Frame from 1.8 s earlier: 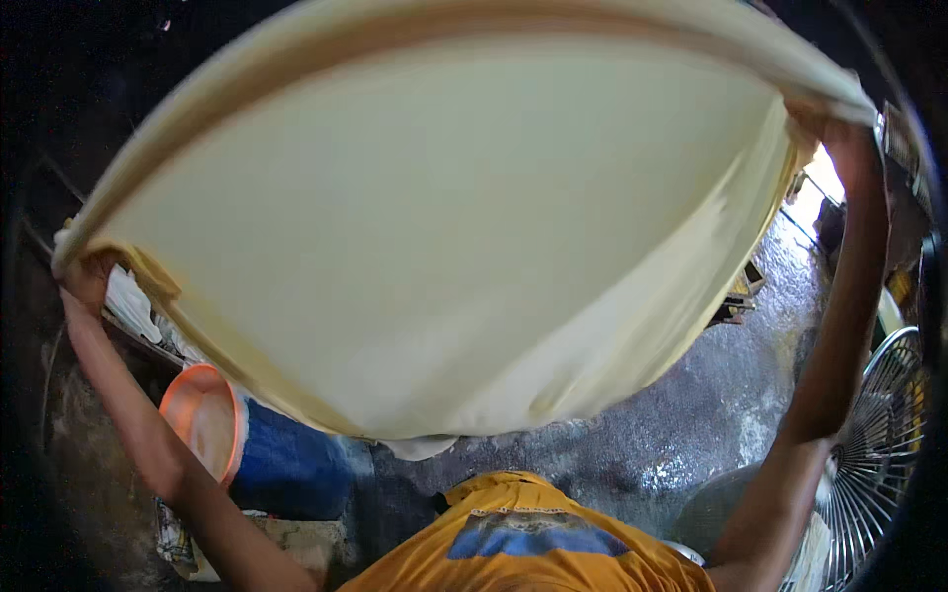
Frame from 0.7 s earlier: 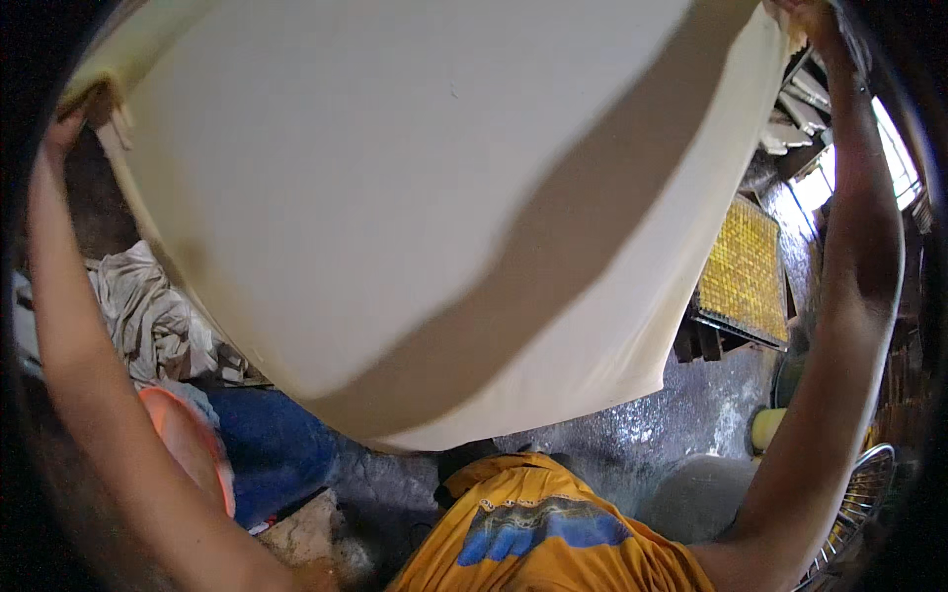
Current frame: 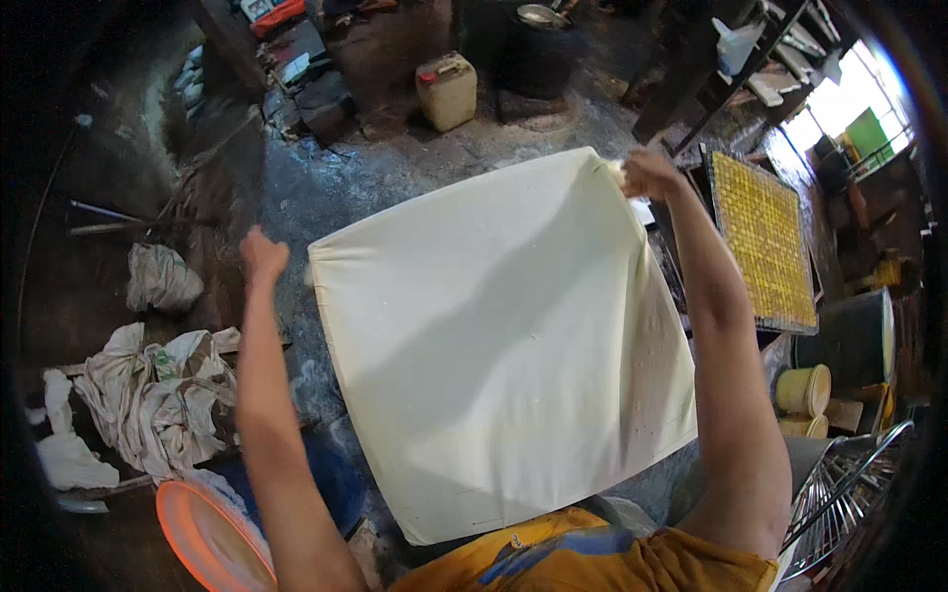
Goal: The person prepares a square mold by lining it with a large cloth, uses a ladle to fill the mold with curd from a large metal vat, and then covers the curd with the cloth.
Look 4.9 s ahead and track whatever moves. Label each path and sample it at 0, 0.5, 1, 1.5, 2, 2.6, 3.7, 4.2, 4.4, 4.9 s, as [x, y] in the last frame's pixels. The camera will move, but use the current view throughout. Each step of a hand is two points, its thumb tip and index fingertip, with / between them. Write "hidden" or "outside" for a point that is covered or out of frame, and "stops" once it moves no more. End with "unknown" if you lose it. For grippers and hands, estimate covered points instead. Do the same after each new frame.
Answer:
large cream cloth: [496, 340] [528, 321] [580, 356] [543, 375] [486, 354] [479, 370] [607, 480] stops
wide metal ladle: hidden hidden [703, 556] [703, 556] [703, 556] [703, 556] [715, 549] outside [541, 581] [579, 588]
left hand: [276, 241]/[263, 231] [614, 338]/[621, 317] [632, 413]/[642, 397] [450, 383]/[449, 363] [307, 376]/[318, 376] [407, 467]/[404, 443] [644, 567]/[651, 560] [680, 561]/[706, 549] [682, 550]/[709, 543] [683, 552]/[710, 541]
right hand: [624, 164]/[622, 157] [708, 239]/[701, 238] [709, 424]/[711, 417] [695, 457]/[704, 446] [367, 385]/[371, 349] [516, 471]/[529, 472] [685, 587]/[685, 588] [599, 585]/[599, 584] [582, 574]/[579, 568] [582, 575]/[581, 576]

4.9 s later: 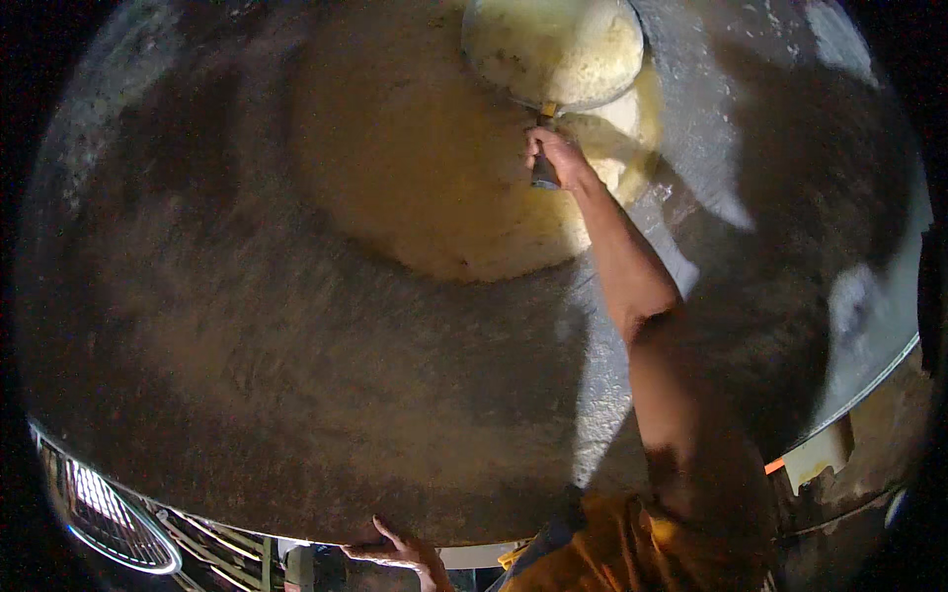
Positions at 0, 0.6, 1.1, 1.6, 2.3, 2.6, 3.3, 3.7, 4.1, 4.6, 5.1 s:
wide metal ladle: [552, 52] [277, 162] outside [499, 557] outside [581, 192] [438, 24] [316, 105] outside [447, 586] [435, 565]
left hand: [380, 518]/[344, 531] [382, 524]/[338, 526] [495, 543]/[490, 524] [522, 542]/[513, 535] [475, 555]/[470, 533] [416, 548]/[397, 529] [385, 548]/[383, 537] [402, 510]/[385, 510] [396, 535]/[380, 516] [505, 554]/[483, 540] [492, 539]/[489, 536]
right hand: [529, 132]/[534, 142] [544, 362]/[563, 360] outside [505, 565]/[509, 567] outside [525, 296]/[533, 308] [471, 97]/[470, 101] [467, 239]/[494, 251] outside outside [454, 568]/[450, 562]

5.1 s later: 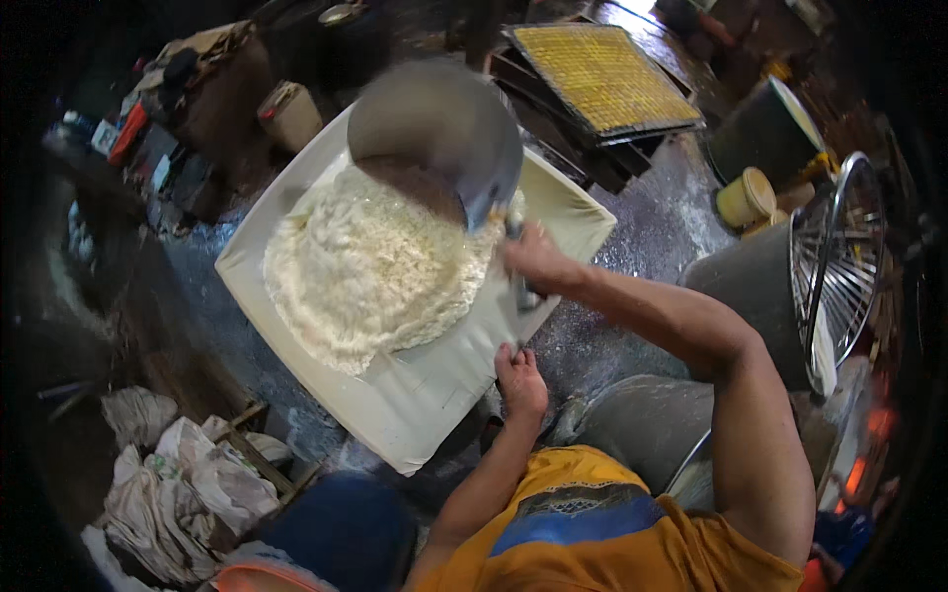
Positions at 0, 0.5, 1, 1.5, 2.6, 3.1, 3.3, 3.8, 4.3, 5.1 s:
wide metal ladle: [437, 145] [830, 390] [677, 419] [603, 474] [756, 368] [567, 411] [606, 233] [882, 368] [705, 454] [764, 477]
left hand: [498, 346]/[503, 345] [575, 330]/[553, 326] [701, 392]/[696, 364] [704, 384]/[714, 356] [643, 381]/[620, 359] [675, 418]/[660, 407] [654, 408]/[650, 399] [732, 367]/[688, 375] [781, 396]/[776, 374] [761, 400]/[759, 381]
right hand: [502, 248]/[509, 249] [782, 413]/[778, 416] [676, 410]/[675, 408] [603, 447]/[601, 446] [733, 462]/[731, 464] [660, 439]/[664, 444] [678, 328]/[679, 322] [851, 404]/[848, 402] [708, 441]/[713, 438] [744, 480]/[742, 483]

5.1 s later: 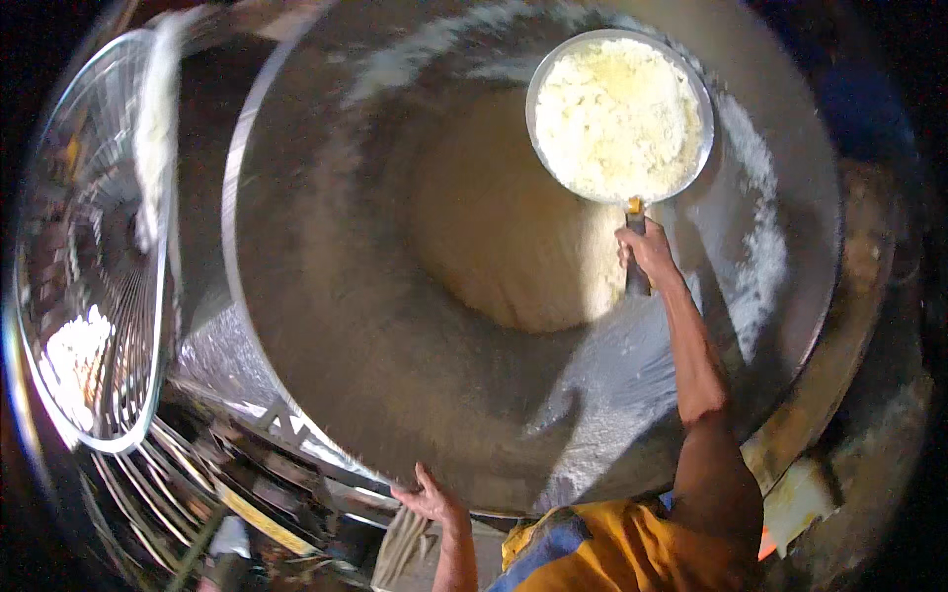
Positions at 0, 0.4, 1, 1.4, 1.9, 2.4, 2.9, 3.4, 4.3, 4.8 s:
wide metal ladle: [621, 120] [324, 405] outside outside [218, 503] [614, 285] [624, 164] [459, 125] outside outside
left hand: [419, 469]/[397, 470] [451, 493]/[417, 493] [464, 562]/[459, 550] [460, 563]/[456, 554] [416, 555]/[423, 528] [422, 454]/[407, 456] [416, 486]/[386, 494] [453, 456]/[421, 448] [405, 539]/[400, 519] [404, 551]/[402, 533]
right hand: [615, 234]/[622, 236] [498, 472]/[507, 466] outside [397, 590]/[389, 584] [368, 528]/[374, 522] [573, 283]/[567, 282] [606, 219]/[609, 225] [563, 263]/[573, 265] outside outside

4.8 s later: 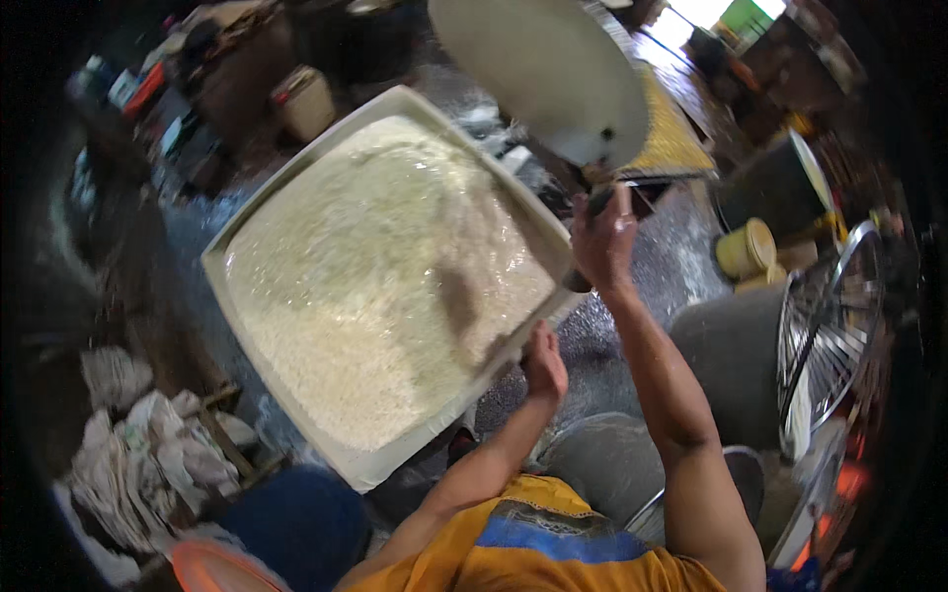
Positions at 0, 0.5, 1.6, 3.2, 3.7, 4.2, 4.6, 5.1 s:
wide metal ladle: [542, 81] [749, 488] [633, 437] [744, 519] [733, 496] [865, 464] [754, 555] [670, 529]
left hand: [537, 326]/[536, 319] [643, 412]/[621, 381] [669, 436]/[696, 411] outside [628, 590]/[618, 574] [629, 562]/[614, 579] [751, 527]/[765, 507] [744, 520]/[763, 504]
right hand: [583, 203]/[600, 202] [704, 497]/[699, 500] [603, 460]/[603, 458] [724, 564]/[723, 562] [729, 523]/[725, 524] [832, 495]/[831, 489] [729, 563]/[725, 567] [650, 547]/[649, 550]

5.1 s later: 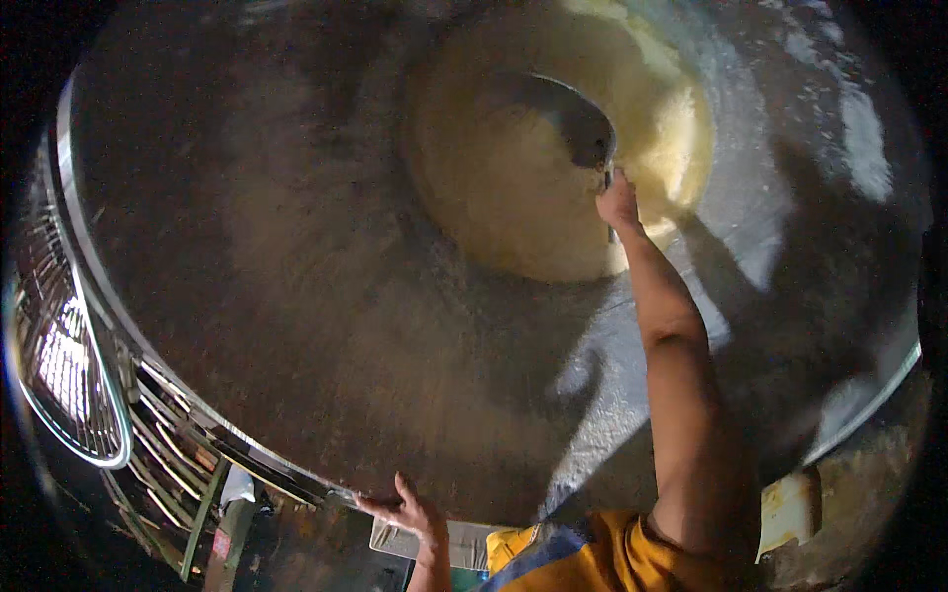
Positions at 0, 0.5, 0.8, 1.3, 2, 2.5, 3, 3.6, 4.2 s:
wide metal ladle: [551, 130] [531, 250] [552, 297] [347, 550] [447, 571] [352, 590] [297, 367] [590, 138] [466, 184]
left hand: [396, 479]/[353, 488] [392, 486]/[353, 493] [406, 476]/[360, 481] [419, 525]/[404, 523] [457, 544]/[451, 537] [459, 539]/[456, 528] [406, 521]/[399, 512] [403, 493]/[360, 508] [421, 488]/[376, 499]
right hand: [601, 194]/[613, 179] [600, 307]/[604, 297] [640, 373]/[646, 351] outside [462, 574]/[465, 574] [371, 582]/[361, 577] [497, 456]/[512, 432] [597, 214]/[594, 214] [551, 291]/[553, 288]

